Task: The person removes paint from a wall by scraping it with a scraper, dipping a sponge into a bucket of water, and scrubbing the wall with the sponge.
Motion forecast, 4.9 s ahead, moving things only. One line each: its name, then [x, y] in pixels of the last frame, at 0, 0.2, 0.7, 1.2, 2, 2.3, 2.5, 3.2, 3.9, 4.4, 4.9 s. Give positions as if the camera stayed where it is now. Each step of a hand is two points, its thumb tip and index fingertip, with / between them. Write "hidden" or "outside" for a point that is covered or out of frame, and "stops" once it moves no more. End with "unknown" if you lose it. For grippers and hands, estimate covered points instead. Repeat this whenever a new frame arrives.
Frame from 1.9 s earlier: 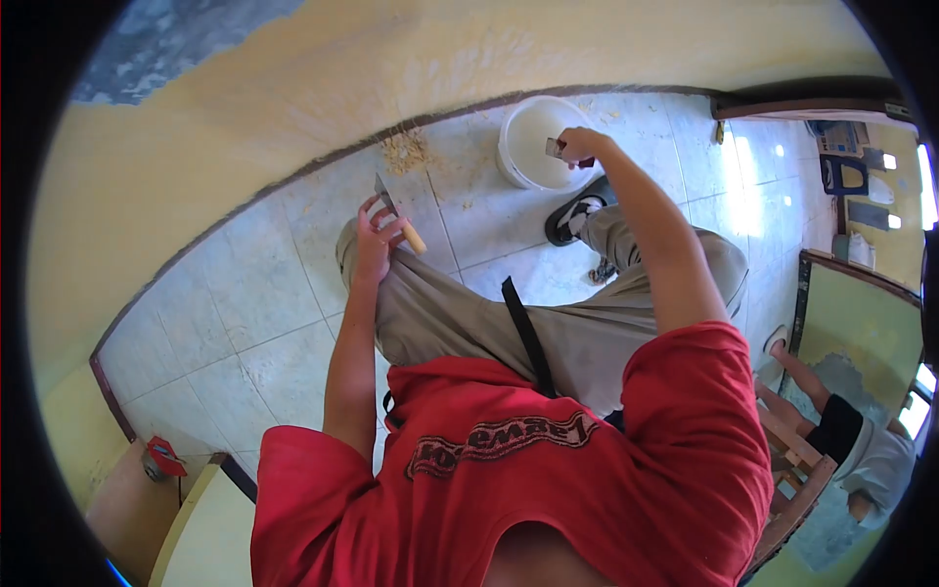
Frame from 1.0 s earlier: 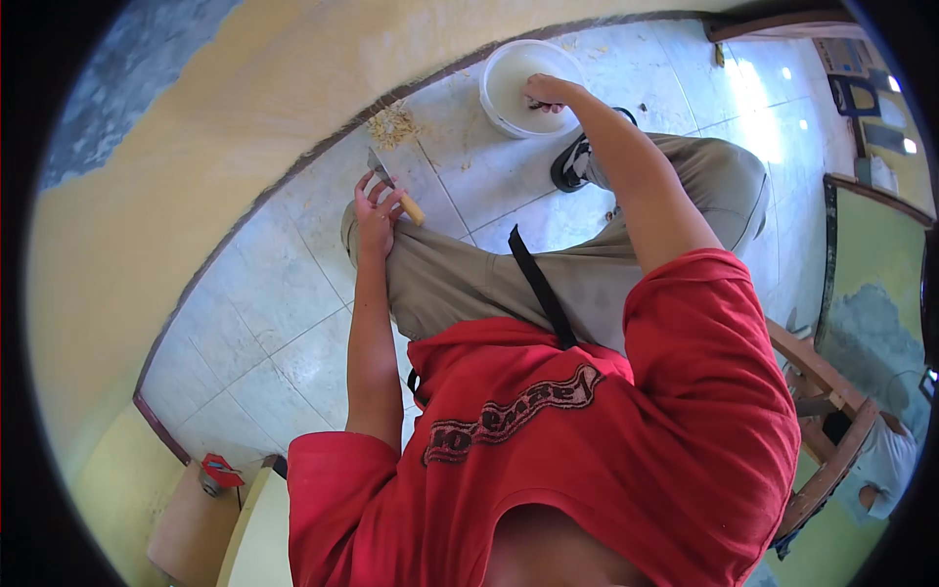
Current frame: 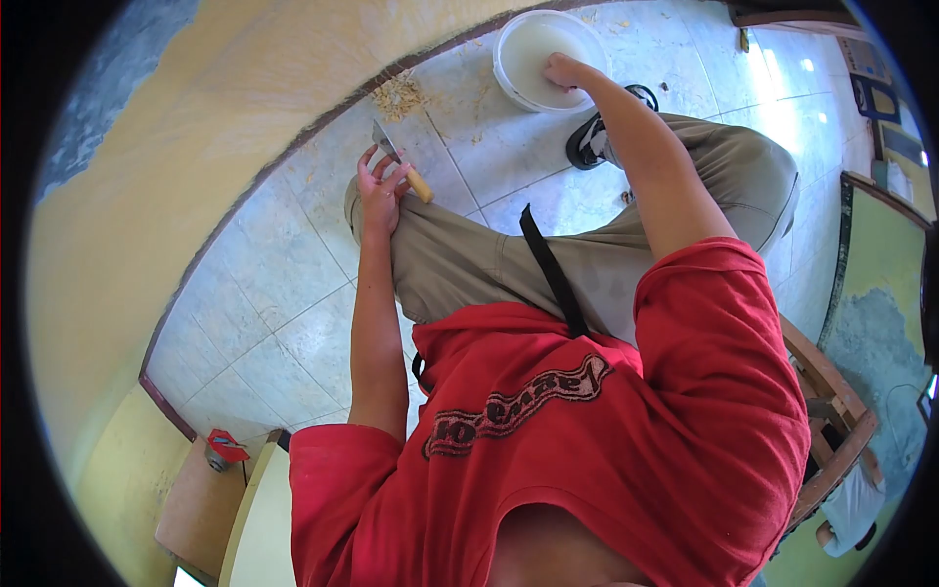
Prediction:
thin dark red sanding sponge: [558, 81] [553, 79] [560, 71] [541, 29] hidden hidden hidden hidden hidden outside outside
right hand: [543, 74]/[549, 80] [543, 70]/[550, 79] [545, 67]/[548, 73] [530, 17]/[539, 26] unknown

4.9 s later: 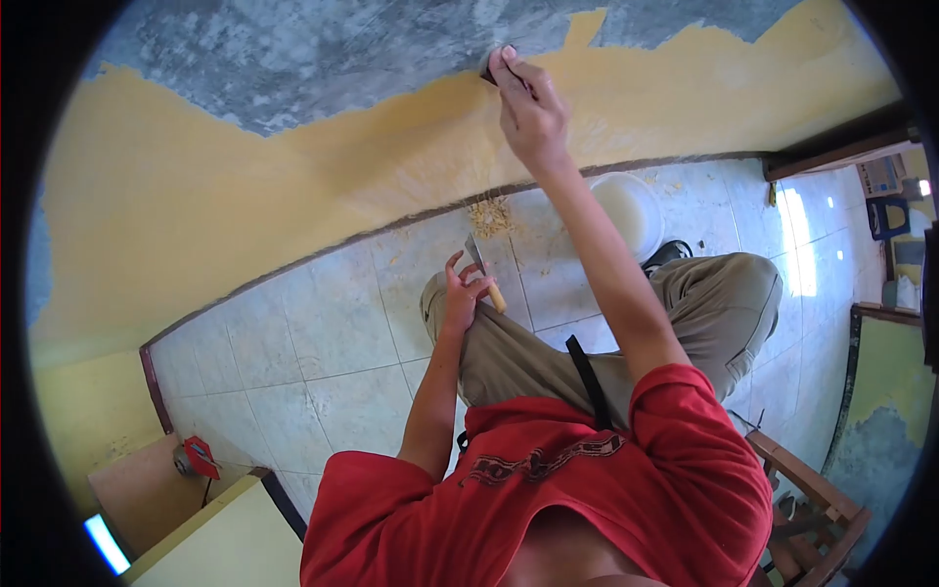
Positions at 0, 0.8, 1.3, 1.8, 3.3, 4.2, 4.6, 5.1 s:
metal scraper with wooden handle: [486, 274] [484, 275] [482, 275] [489, 274] [455, 267] hidden hidden hidden
thin dark red sanding sponge: [494, 68] [582, 47] [654, 27] [711, 35] [566, 245] outside outside hidden
left hand: [487, 278]/[462, 252] [487, 279]/[463, 253] [486, 276]/[463, 250] [493, 276]/[470, 249] [454, 272]/[449, 254] unknown
right hand: [520, 71]/[511, 52] [589, 55]/[590, 35] [675, 41]/[680, 20] [695, 43]/[704, 20] [567, 223]/[564, 221] outside outside unknown

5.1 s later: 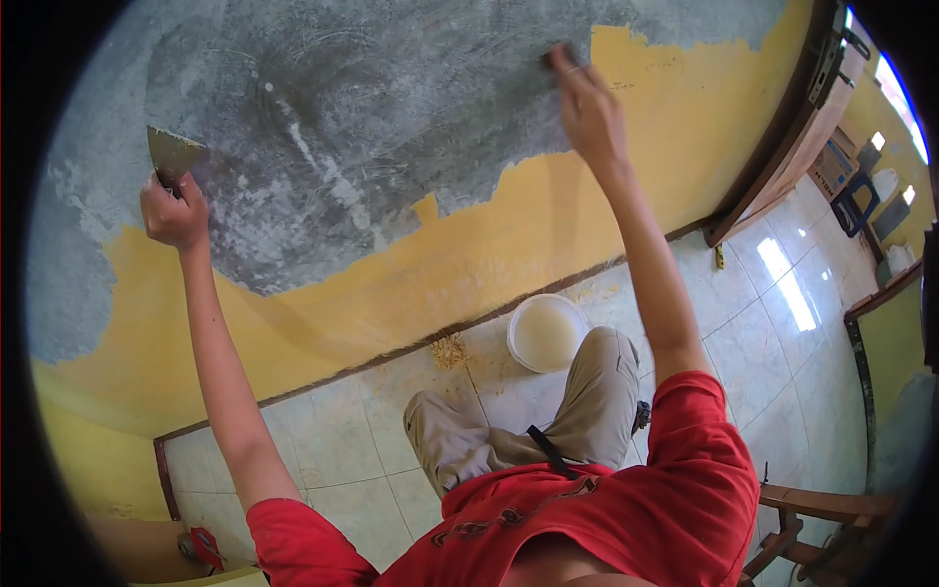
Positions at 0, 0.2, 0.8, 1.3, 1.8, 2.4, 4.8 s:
thin dark red sanding sponge: [559, 57] [546, 64] [561, 57] [582, 33] [553, 67] [450, 359] hidden
right hand: [554, 89]/[547, 54] [549, 96]/[537, 60] [558, 89]/[547, 56] [582, 68]/[578, 37] [536, 92]/[541, 60] [446, 361]/[436, 355] unknown

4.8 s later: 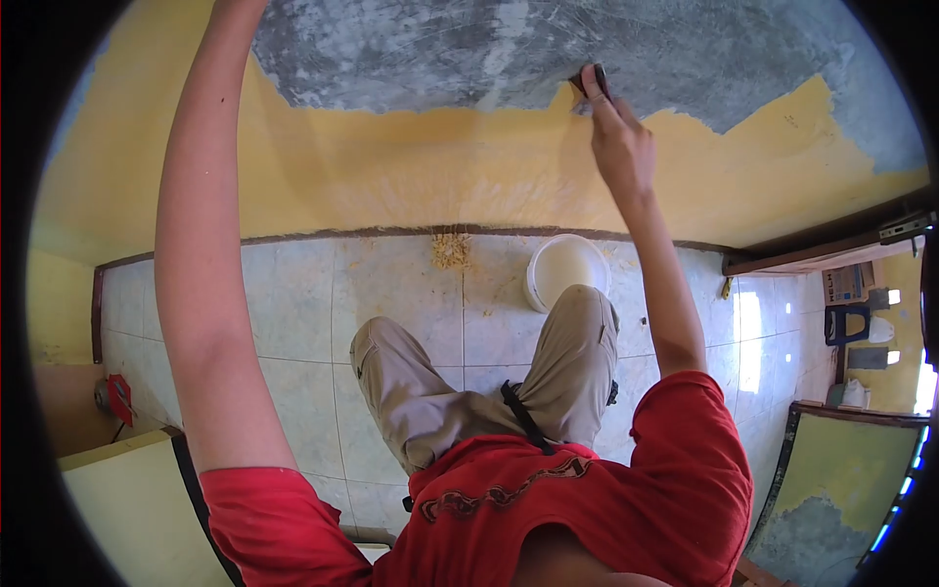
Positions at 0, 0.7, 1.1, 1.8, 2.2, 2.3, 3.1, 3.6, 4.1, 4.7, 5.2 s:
thin dark red sanding sponge: hidden hidden [457, 119] [564, 71] [499, 68] [644, 55] [683, 237] [632, 342] stops
dark crumpled rag: [613, 392] [613, 392] [613, 392] [613, 392] [613, 392] [613, 392] [613, 392] [604, 390] [638, 342] hidden hidden

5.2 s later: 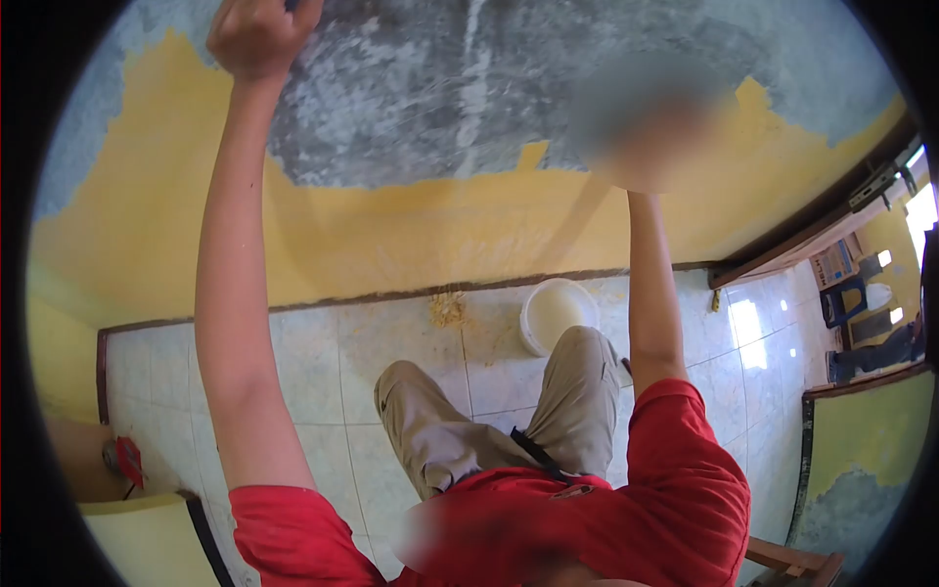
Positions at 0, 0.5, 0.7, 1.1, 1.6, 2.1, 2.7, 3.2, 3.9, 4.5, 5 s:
metal scraper with wooden handle: hidden hidden hidden hidden outside outside hidden hidden hidden hidden [374, 239]
dark crumpled rag: hidden [617, 143] [636, 86] [621, 143] [466, 166] outside outside [438, 54] [664, 364] [635, 378] [635, 378]
right hand: [652, 94]/[679, 85] [592, 137]/[603, 119] [608, 81]/[627, 64] [597, 144]/[608, 130] [473, 175]/[448, 167] outside outside [445, 68]/[426, 59] [653, 355]/[668, 347] [571, 450]/[571, 448] [577, 249]/[575, 247]

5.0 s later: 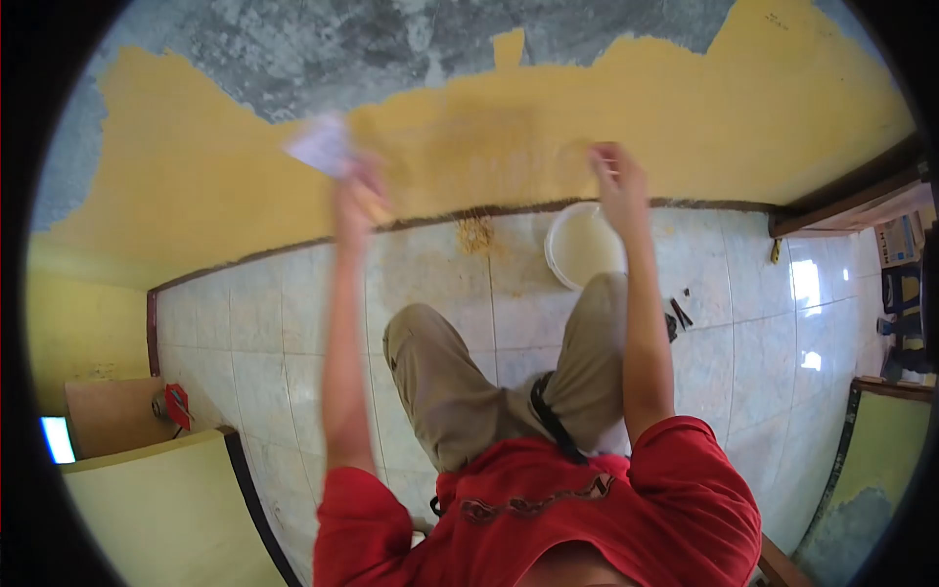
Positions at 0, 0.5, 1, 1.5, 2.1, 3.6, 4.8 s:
metal scraper with wooden handle: [339, 161] [511, 165] [541, 55] [546, 49] [546, 51] [534, 42] [538, 45]
left hand: [342, 161]/[375, 166] [496, 209]/[498, 221] [522, 89]/[572, 102] [518, 60]/[551, 55] [527, 62]/[554, 61] [525, 62]/[542, 64] [526, 63]/[543, 63]
right hand: [592, 161]/[592, 160] [510, 161]/[505, 175] [545, 61]/[573, 71] [549, 57]/[578, 63] [543, 56]/[577, 67] [531, 46]/[564, 56] [547, 53]/[578, 59]

